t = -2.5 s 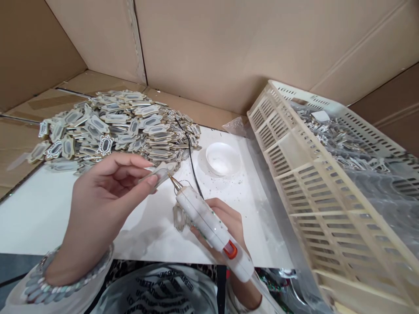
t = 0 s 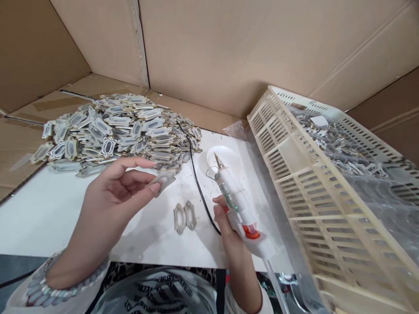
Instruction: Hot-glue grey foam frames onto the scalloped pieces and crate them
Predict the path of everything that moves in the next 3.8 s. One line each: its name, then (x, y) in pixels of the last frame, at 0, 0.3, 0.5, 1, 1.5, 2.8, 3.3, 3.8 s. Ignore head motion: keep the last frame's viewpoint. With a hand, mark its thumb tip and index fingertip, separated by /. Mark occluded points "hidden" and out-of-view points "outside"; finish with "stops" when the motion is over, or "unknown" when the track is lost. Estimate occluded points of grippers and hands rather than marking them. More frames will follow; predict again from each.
white hot glue gun: (238, 203) (225, 209) (218, 217) (202, 232) (197, 232) (216, 212) (216, 212) (223, 209)
scalloped piece with grey frame: (162, 181) (153, 174) (146, 172) (146, 177) (148, 178) hidden hidden hidden
left hand: (160, 184)/(152, 166) (156, 177)/(148, 149) (153, 174)/(146, 146) (149, 174)/(146, 152) (151, 178)/(148, 157) unknown
right hand: (213, 204)/(213, 213) (206, 209)/(208, 219) (203, 219)/(206, 230) (191, 233)/(189, 238) (192, 229)/(190, 242) (201, 213)/(199, 217) (201, 212)/(203, 225) (205, 209)/(203, 216)

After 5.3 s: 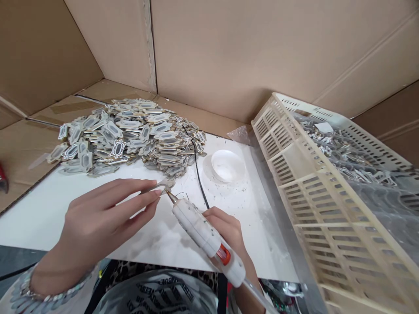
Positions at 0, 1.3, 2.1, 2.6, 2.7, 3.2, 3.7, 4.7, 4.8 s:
white hot glue gun: (203, 234) (205, 224) (234, 214) (244, 213) (243, 213) (246, 212) (220, 231) (215, 235) (215, 235)
scalloped piece with grey frame: (162, 187) (159, 186) (200, 225) (206, 235) (206, 237) (184, 217) (156, 191) (165, 199) (165, 199)
left hand: (153, 198)/(159, 196) (151, 195)/(155, 197) (193, 233)/(191, 230) (201, 214)/(208, 228) (202, 221)/(211, 233) unknown
right hand: (200, 234)/(194, 240) (200, 225)/(201, 236) (204, 230)/(201, 219) (219, 235)/(198, 220) (220, 235)/(198, 220) (218, 227)/(211, 228) (197, 242)/(204, 245) (196, 237)/(215, 250) (196, 237)/(216, 250)

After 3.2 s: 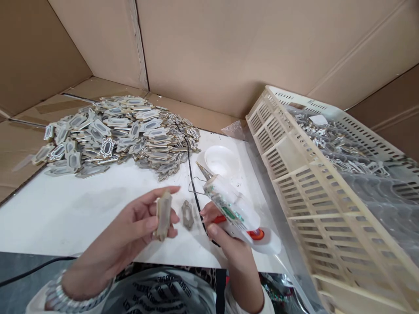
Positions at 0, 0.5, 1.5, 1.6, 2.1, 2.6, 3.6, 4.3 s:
white hot glue gun: (236, 208) (210, 228) (205, 232) (205, 232) (205, 231) (205, 230) (221, 211) (227, 210)
scalloped piece with grey frame: (168, 215) (134, 189) (142, 197) (142, 197) (141, 195) (138, 195) (80, 171) (83, 179)
right hand: (206, 223)/(201, 225) (186, 239)/(194, 242) (186, 235)/(205, 246) (186, 235)/(206, 246) (187, 233)/(206, 245) (186, 234)/(208, 244) (198, 220)/(207, 229) (201, 215)/(208, 227)

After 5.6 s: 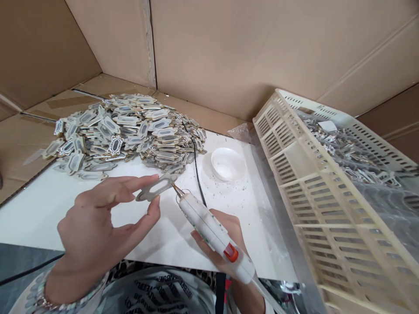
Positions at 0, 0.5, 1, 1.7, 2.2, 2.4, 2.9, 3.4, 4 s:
white hot glue gun: (211, 231) (209, 229) (222, 216) (240, 212) (242, 212) (243, 212) (218, 231) (213, 232) (213, 232)
scalloped piece with grey frame: hidden (157, 188) (176, 207) (205, 233) (197, 246) (178, 228) (153, 189) (157, 196) (157, 197)
right hand: (198, 236)/(212, 243) (197, 234)/(211, 243) (199, 220)/(207, 230) (215, 237)/(193, 217) unknown

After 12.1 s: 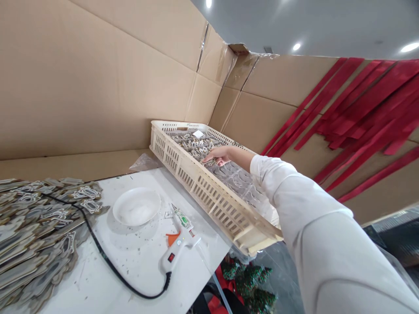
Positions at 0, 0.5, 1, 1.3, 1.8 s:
bunch of scalloped pieces: (211, 162) (214, 193) outside outside outside
right hand: (200, 160)/(202, 162) (201, 218)/(204, 199) outside outside outside

